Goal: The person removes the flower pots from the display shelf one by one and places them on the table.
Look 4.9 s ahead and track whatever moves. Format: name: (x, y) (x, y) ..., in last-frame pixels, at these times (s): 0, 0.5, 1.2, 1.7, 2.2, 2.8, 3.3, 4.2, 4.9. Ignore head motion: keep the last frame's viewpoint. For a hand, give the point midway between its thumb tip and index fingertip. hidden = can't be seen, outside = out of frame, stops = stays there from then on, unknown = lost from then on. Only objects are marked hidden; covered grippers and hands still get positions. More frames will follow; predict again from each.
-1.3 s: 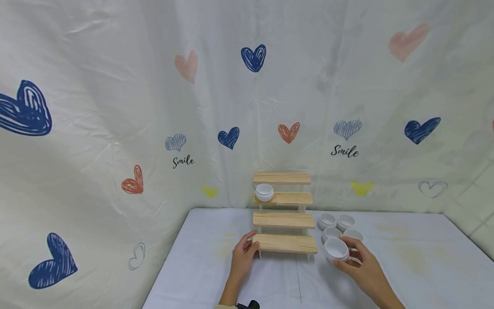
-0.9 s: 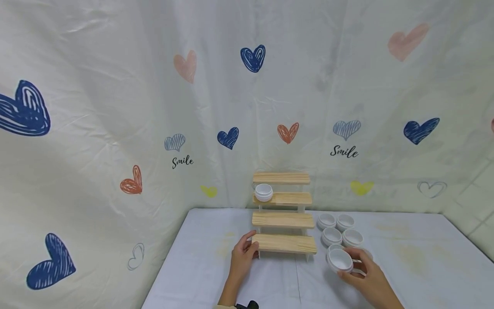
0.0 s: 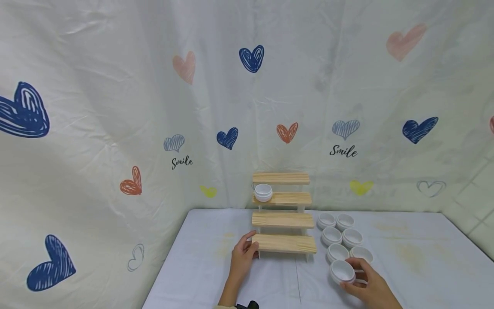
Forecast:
right hand: (350, 273) (352, 277) (353, 278) (353, 278) (353, 278) (354, 277) (357, 262) (314, 209) (289, 193)

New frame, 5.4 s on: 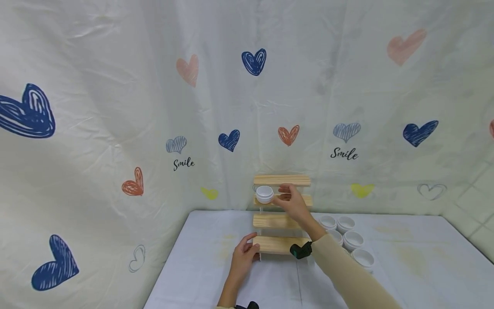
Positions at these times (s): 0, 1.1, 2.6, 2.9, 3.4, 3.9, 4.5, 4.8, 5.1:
small white flower pot: (265, 195) (265, 194) (268, 195) (270, 197) (279, 203) (287, 210) (297, 221) (303, 226) (311, 229)
right hand: (283, 193) (272, 193) (275, 195) (277, 195) (285, 202) (293, 210) (304, 220) (310, 224) (317, 229)

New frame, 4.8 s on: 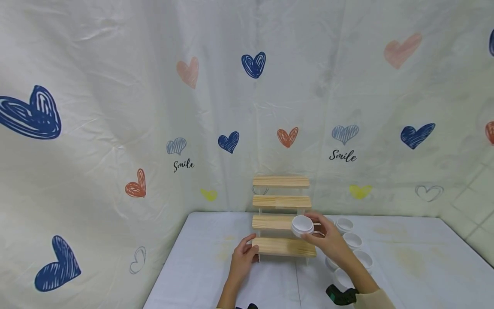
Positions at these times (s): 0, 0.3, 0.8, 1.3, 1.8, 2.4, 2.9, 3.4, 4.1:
small white flower pot: (303, 227) (310, 230) (326, 240) (346, 252) (358, 261) (364, 270) (370, 274) (373, 277) (371, 284)
right hand: (309, 225) (316, 230) (333, 239) (353, 250) (365, 260) (372, 270) (377, 273) (382, 278) (380, 283)

